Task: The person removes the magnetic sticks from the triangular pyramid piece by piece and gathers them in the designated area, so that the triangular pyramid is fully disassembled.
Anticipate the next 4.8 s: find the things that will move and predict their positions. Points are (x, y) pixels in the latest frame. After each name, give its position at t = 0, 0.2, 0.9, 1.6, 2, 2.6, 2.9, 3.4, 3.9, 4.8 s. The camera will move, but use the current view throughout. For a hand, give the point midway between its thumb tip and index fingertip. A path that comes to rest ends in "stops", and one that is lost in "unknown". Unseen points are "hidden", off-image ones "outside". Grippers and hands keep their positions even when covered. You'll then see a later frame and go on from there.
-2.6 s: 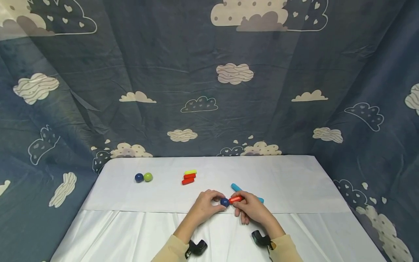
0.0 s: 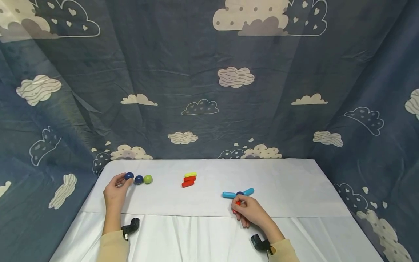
dark blue magnetic ball: (240, 194) (240, 194) (240, 194) (237, 195) (230, 197) (228, 199) stops
light blue magnetic stick: (229, 195) (229, 195) (229, 195) (226, 196) (220, 200) (218, 203) (219, 205) (218, 203) (214, 196) (189, 186)
light blue magnetic stick: (249, 192) (249, 192) (249, 192) (245, 192) (237, 192) (234, 192) (235, 193) (234, 194) (235, 196) (234, 198)
red magnetic stick: (237, 205) (237, 206) (237, 205) (235, 206) (230, 209) (229, 213) (230, 215) stops
left hand: (136, 175) (134, 179) (135, 179) (177, 172) (219, 195) (221, 202) (222, 204) (221, 200) (216, 195) (191, 185)

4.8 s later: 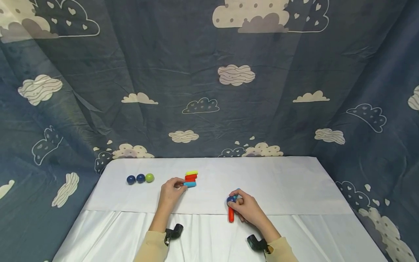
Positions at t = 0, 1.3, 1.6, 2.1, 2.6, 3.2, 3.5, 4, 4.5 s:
dark blue magnetic ball: (230, 200) (226, 205) (224, 206) (223, 205) (225, 202) stops
light blue magnetic stick: (235, 196) (228, 194) (220, 196) (212, 201) (213, 201) (202, 192) (192, 189) stops
red magnetic stick: (231, 215) (231, 220) (235, 218) (233, 207) (234, 204) stops
left hand: (193, 184) (208, 187) (215, 193) (216, 198) (217, 200) (205, 192) (195, 189) (192, 189) (195, 187)

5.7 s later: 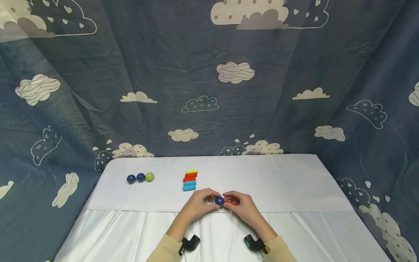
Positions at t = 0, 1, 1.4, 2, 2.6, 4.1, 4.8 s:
dark blue magnetic ball: (219, 201) (215, 194) (212, 189) (165, 175) (144, 179) (141, 184) (141, 184)
red magnetic stick: (230, 202) (227, 194) (230, 192) (229, 192) stops
left hand: (226, 200) (223, 194) (219, 189) (172, 175) (150, 178) (140, 176) (220, 190)
right hand: (229, 199) (235, 194) stops

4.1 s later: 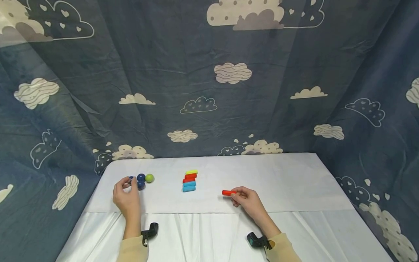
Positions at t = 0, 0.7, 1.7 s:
red magnetic stick: (228, 193) (227, 194) (214, 192)
left hand: (140, 177) (219, 190) (216, 192)
right hand: (237, 193) (234, 193) (223, 191)

